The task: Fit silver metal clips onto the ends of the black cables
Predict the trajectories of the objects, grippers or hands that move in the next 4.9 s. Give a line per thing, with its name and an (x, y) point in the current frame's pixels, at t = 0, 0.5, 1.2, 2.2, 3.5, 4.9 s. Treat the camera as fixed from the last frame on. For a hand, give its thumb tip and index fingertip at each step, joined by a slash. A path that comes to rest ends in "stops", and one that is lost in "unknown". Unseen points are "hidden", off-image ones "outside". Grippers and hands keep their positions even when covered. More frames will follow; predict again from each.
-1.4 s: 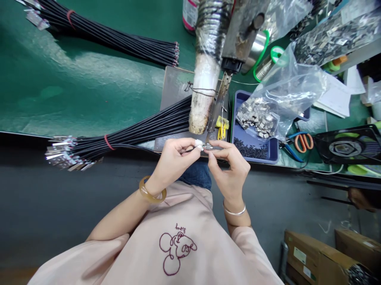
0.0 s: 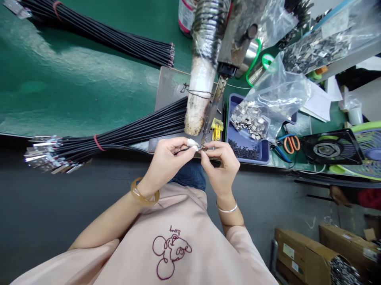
silver metal clip: (201, 148) (201, 150) (201, 157) (206, 170) (204, 157) (204, 151)
thin solder wire: (217, 119) (216, 119) (222, 117) (242, 104) (223, 114) hidden
left hand: (199, 150)/(199, 150) (197, 150)/(198, 152) (197, 161)/(192, 169) (199, 170)/(201, 173) (200, 158)/(194, 159) (200, 154)/(198, 156)
right hand: (204, 152)/(204, 157) (203, 155)/(202, 159) (204, 157)/(203, 159) (243, 145)/(244, 149) (208, 151)/(204, 158) (208, 153)/(207, 156)

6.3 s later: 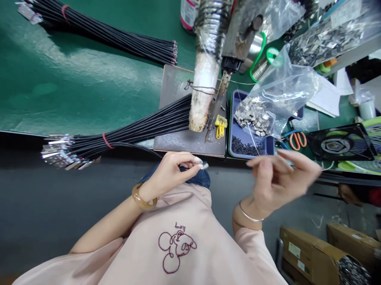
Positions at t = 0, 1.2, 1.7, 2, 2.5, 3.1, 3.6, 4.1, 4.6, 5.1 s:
silver metal clip: (205, 165) (209, 148) (206, 150) (206, 151) (213, 144) (207, 156) (213, 147) (211, 148) (209, 141) (209, 143)
thin solder wire: (250, 131) hidden (219, 113) (219, 112) (227, 112) (220, 117) (220, 117) (222, 118) stops
left hand: (200, 166)/(201, 168) (202, 154)/(199, 155) (207, 154)/(197, 165) (209, 157)/(196, 167) (203, 156)/(202, 157) (205, 156)/(201, 160) (205, 154)/(205, 157) (203, 152)/(197, 158) (202, 146)/(198, 154) (202, 146)/(198, 154)
right hand: (263, 160)/(270, 150) (213, 153)/(211, 154) (208, 154)/(205, 154) (208, 156)/(204, 155) (220, 153)/(214, 151) (209, 162)/(208, 159) (217, 156)/(216, 155) (214, 159)/(214, 159) (209, 152)/(208, 157) (207, 153)/(206, 157)

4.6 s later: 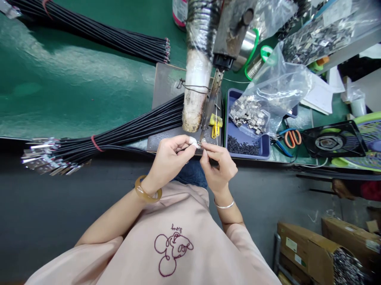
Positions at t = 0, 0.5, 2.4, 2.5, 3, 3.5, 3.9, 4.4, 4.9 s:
black cable: (122, 148) (124, 148) (135, 151) (134, 149) (123, 149) (123, 149) (123, 148) (123, 148) (120, 150)
silver metal clip: (203, 142) (204, 143) (204, 152) (201, 152) (204, 153) (201, 147) (200, 145) (205, 153) (199, 157)
left hand: (196, 147)/(193, 154) (197, 147)/(193, 155) (195, 154)/(196, 157) (196, 154)/(196, 156) (199, 156)/(198, 158) (196, 148)/(196, 152) (196, 147)/(195, 150) (196, 155)/(199, 158) (198, 164)/(193, 168)

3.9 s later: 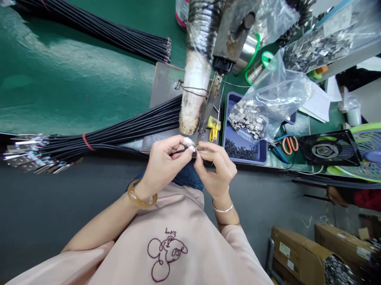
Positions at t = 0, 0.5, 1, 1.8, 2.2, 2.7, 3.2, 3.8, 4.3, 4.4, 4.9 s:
silver metal clip: (196, 148) (201, 156) (195, 160) (197, 161) (203, 173) (200, 151) (200, 156) stops
thin solder wire: (218, 113) (219, 113) (218, 115) (220, 114) (233, 108) (230, 110) (221, 115) (220, 114) (220, 114) (219, 114) (214, 124)
left hand: (192, 150)/(192, 153) (192, 158)/(195, 162) (194, 168)/(188, 172) (192, 165)/(189, 170) (198, 178)/(193, 187) (193, 157)/(191, 161) (195, 157)/(192, 158) (194, 158)/(190, 160) (194, 160)/(189, 161) (194, 160)/(189, 161) (194, 157)/(193, 159)
right hand: (199, 154)/(198, 161) (206, 153)/(208, 155) (201, 163)/(198, 165) (204, 163)/(203, 164) (234, 140)/(235, 142) (244, 142)/(244, 145) (205, 153)/(206, 152) (204, 155)/(204, 155) (203, 155)/(203, 155) (202, 156)/(201, 156) (219, 158)/(220, 159)

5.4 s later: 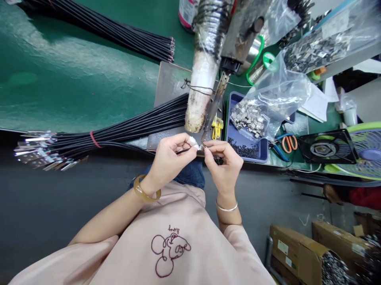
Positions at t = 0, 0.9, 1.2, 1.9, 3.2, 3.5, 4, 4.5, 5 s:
bundle of black cables with red band: (117, 133) (117, 133) (117, 133) (117, 134) (107, 116) (122, 116) (119, 123) stops
silver metal clip: hidden hidden hidden hidden hidden (239, 135) (247, 139) (244, 150) (210, 153)
thin solder wire: (216, 116) (217, 116) (218, 116) (239, 103) (235, 103) (234, 102) (236, 106) (234, 119) (225, 115)
left hand: (197, 148)/(195, 151) (198, 148)/(194, 152) (198, 152)/(195, 157) (178, 121)/(177, 106) (166, 115)/(151, 111) (170, 119)/(167, 112) (188, 146)/(190, 145) (190, 159)/(194, 159) (194, 155)/(195, 156)
right hand: (206, 149)/(206, 153) (206, 147)/(203, 152) (207, 152)/(205, 156) (258, 127)/(257, 130) (241, 139)/(244, 144) (240, 139)/(241, 141) (249, 140)/(252, 147) (245, 157)/(244, 160) (213, 159)/(210, 159)

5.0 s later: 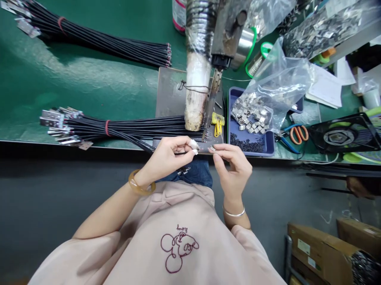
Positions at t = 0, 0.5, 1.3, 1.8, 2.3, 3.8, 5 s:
silver metal clip: (211, 150) (203, 149) (205, 148) (205, 142) (207, 138) (206, 140) (205, 141)
thin solder wire: (223, 111) (223, 112) (220, 114) (221, 112) (215, 112) (214, 113) (221, 111)
left hand: (196, 153)/(198, 154) (200, 153)/(198, 158) (201, 150)/(202, 154) (199, 147)/(200, 151) (198, 143)/(201, 146) (199, 142)/(205, 143) (199, 145)/(205, 144)
right hand: (215, 155)/(212, 156) (205, 153)/(202, 153) (211, 157)/(210, 155) (207, 155)/(205, 158) (205, 152)/(203, 156) (209, 150)/(207, 154) (208, 148)/(205, 151)

